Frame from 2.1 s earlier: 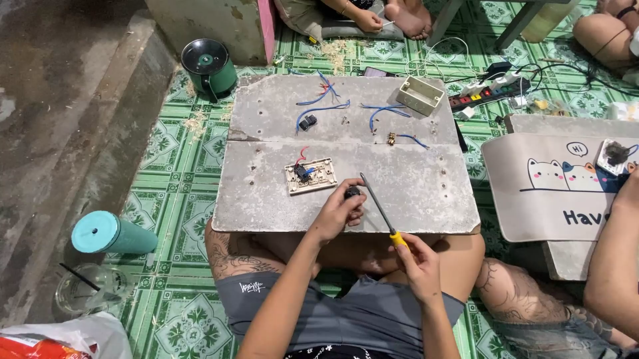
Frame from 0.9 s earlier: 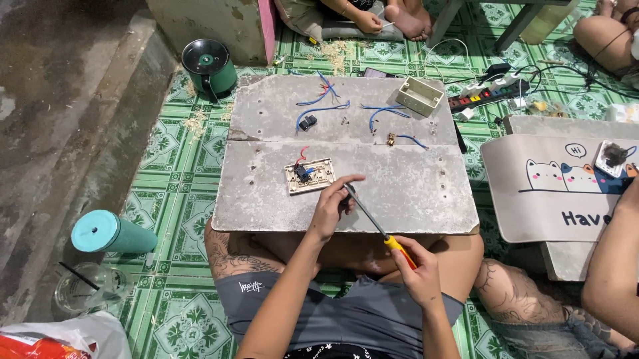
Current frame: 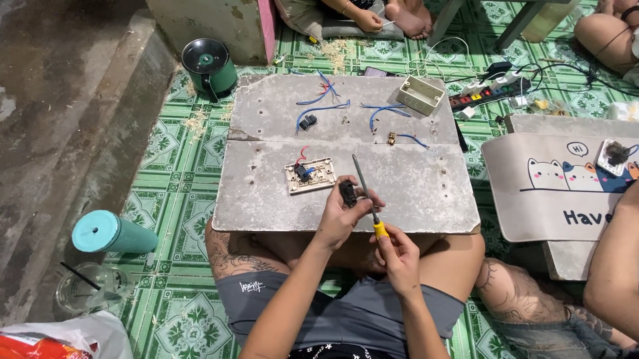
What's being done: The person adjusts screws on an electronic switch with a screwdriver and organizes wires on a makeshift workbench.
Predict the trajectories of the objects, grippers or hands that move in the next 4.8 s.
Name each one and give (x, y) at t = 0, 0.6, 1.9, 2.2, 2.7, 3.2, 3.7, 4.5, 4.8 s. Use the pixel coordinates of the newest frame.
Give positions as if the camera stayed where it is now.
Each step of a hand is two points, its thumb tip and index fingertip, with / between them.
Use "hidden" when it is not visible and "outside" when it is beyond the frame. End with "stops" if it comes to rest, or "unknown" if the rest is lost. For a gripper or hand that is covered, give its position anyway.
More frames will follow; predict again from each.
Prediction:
screwdriver with yellow and red handle: (374, 215) (407, 207) (384, 223) (403, 223) (394, 227) (381, 232) (385, 234) (391, 234) (393, 232)
black switch module: (347, 193) (351, 206) (347, 215) (334, 184) (338, 184) (336, 186) (339, 186) (343, 189) (343, 189)
left hand: (369, 200)/(356, 188) (373, 211)/(364, 209) (347, 225)/(363, 209) (334, 184)/(341, 189) (343, 188)/(347, 177) (333, 182)/(336, 165) (337, 184)/(345, 175) (340, 187)/(349, 179) (341, 188)/(350, 179)
right hand: (382, 237)/(376, 225) (411, 223)/(418, 208) (390, 232)/(382, 219) (416, 240)/(415, 223) (406, 248)/(407, 235) (392, 250)/(392, 237) (395, 254)/(399, 238) (409, 257)/(408, 237) (407, 257)/(408, 234)

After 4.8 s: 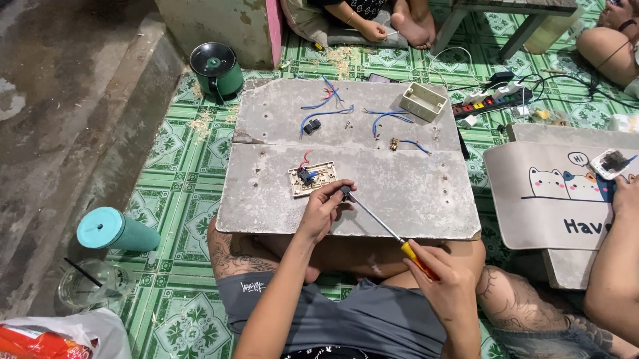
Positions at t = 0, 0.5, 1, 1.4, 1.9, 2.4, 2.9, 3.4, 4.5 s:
screwdriver with yellow and red handle: (394, 236) (395, 233) (396, 230) (395, 229) (392, 228) (394, 229) (395, 226) (395, 223) (406, 202)
black switch module: (345, 193) (345, 192) (346, 192) (346, 191) (345, 190) (348, 190) (344, 189) (346, 189) (364, 191)
left hand: (344, 192)/(352, 183) (344, 190)/(352, 182) (344, 190)/(353, 182) (344, 189)/(353, 181) (343, 188)/(352, 180) (344, 188)/(354, 181) (342, 186)/(352, 179) (343, 186)/(353, 179) (362, 195)/(371, 186)
right hand: (407, 261)/(409, 239) (412, 258)/(410, 233) (412, 255)/(411, 231) (412, 254)/(410, 231) (409, 253)/(410, 229) (414, 254)/(412, 230) (414, 249)/(414, 228) (410, 245)/(412, 222) (411, 216)/(418, 207)

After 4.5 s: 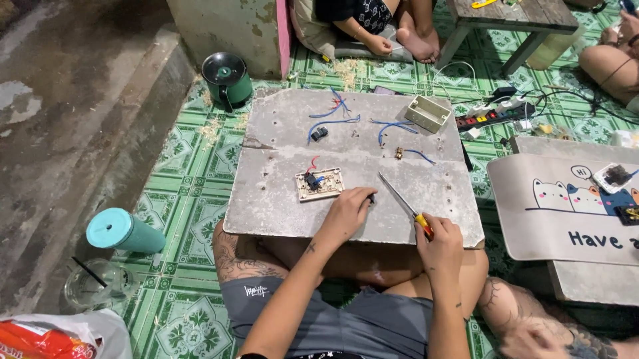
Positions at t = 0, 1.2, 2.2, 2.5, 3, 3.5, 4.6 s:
screwdriver with yellow and red handle: (410, 209) (423, 213) stops
black switch module: (369, 197) (354, 191) (344, 188) (338, 188) (340, 189) (353, 194) (397, 167)
left hand: (368, 201)/(377, 192) (354, 192)/(360, 181) (341, 186)/(348, 176) (336, 185)/(342, 175) (338, 186)/(345, 177) (353, 193)/(359, 183) (372, 191)/(375, 173)
right hand: (415, 224)/(422, 214) (369, 211)/(365, 200) (348, 224)/(347, 208) (342, 212)/(348, 198) (349, 204)/(351, 200) (381, 154)/(384, 151) (399, 163)/(400, 159)

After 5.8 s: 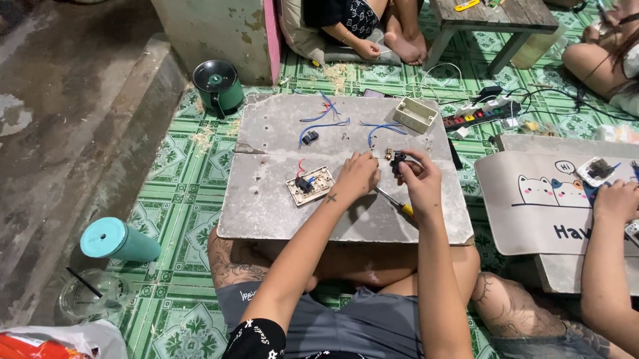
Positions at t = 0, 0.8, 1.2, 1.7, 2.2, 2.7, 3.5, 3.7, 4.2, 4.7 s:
black switch module: (397, 165) (370, 173) (371, 172) (370, 171) (375, 165) (392, 169) (390, 177) (389, 176) (361, 166) (361, 166)
left hand: (377, 173)/(374, 172) (372, 172)/(371, 165) (371, 172)/(372, 164) (369, 171)/(373, 160) (362, 203)/(363, 199) (362, 199)/(363, 197) (363, 185)/(369, 181) (336, 205)/(345, 201) (235, 190)/(229, 184) (240, 177)/(234, 171)
right hand: (402, 164)/(403, 149) (374, 173)/(380, 163) (376, 172)/(381, 166) (381, 173)/(386, 168) (386, 171)/(395, 165) (405, 172)/(414, 167) (381, 179)/(383, 171) (385, 179)/(387, 169) (455, 206)/(466, 199) (444, 192)/(447, 186)

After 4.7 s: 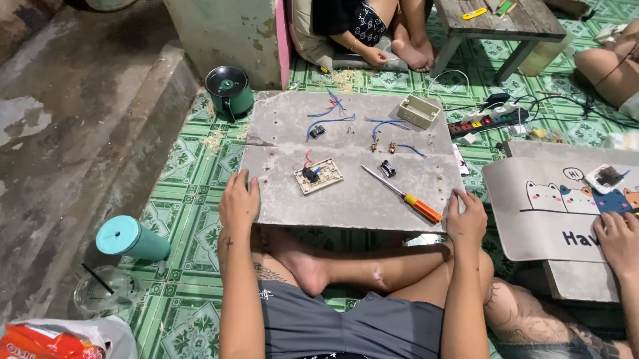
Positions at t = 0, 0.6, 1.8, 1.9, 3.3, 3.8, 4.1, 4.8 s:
gray worn workbench board: (352, 162) (350, 144) (347, 141) (348, 143) (356, 190) (356, 218) (355, 230) (353, 235)
left hand: (253, 177)/(247, 171) (255, 162)/(249, 155) (254, 159)/(248, 151) (253, 160)/(247, 152) (250, 212)/(243, 201) (245, 244)/(233, 227) (239, 260)/(229, 242) (306, 285)/(294, 246)
right hand: (452, 195)/(455, 190) (448, 178)/(452, 167) (451, 170)/(460, 164) (451, 170)/(461, 167) (463, 242)/(473, 229) (467, 282)/(487, 259) (472, 304)/(491, 276) (435, 289)/(442, 257)

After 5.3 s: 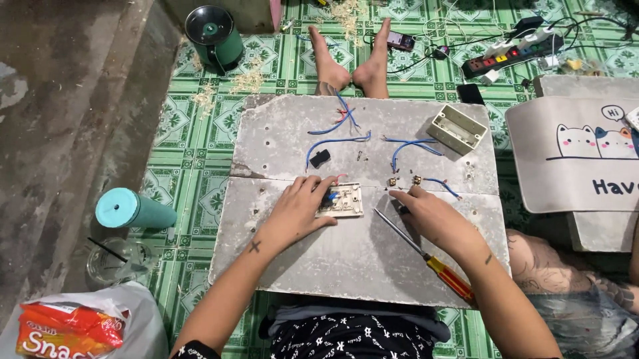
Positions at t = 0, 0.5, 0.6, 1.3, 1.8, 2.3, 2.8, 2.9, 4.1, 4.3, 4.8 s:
black switch module: (400, 205) (407, 206) (408, 206) (417, 206) (419, 207) (396, 189) (399, 187) (401, 188) (384, 176) (383, 176) (375, 173)
white switch faceplate with wiring: (334, 200) (357, 173) (358, 171) (354, 163) stops
small black plastic cover: (319, 159) (326, 145) (327, 142) (322, 139) stops
left hand: (335, 224)/(334, 178) (358, 197)/(361, 149) (358, 194)/(362, 147) (352, 181)/(356, 141) (409, 212)/(425, 198) (391, 196)/(393, 185) (394, 190)/(394, 181) (396, 191)/(395, 182) (384, 181)/(376, 175) (382, 179)/(373, 176) (376, 174)/(376, 163)
right hand: (407, 218)/(393, 193) (402, 190)/(398, 173) (396, 188)/(392, 177) (424, 178)/(420, 169) (419, 185)/(418, 175) (426, 176)/(422, 172) (417, 185)/(416, 175) (418, 182)/(416, 173) (453, 174)/(453, 167) (420, 213)/(425, 207) (433, 283)/(423, 255)

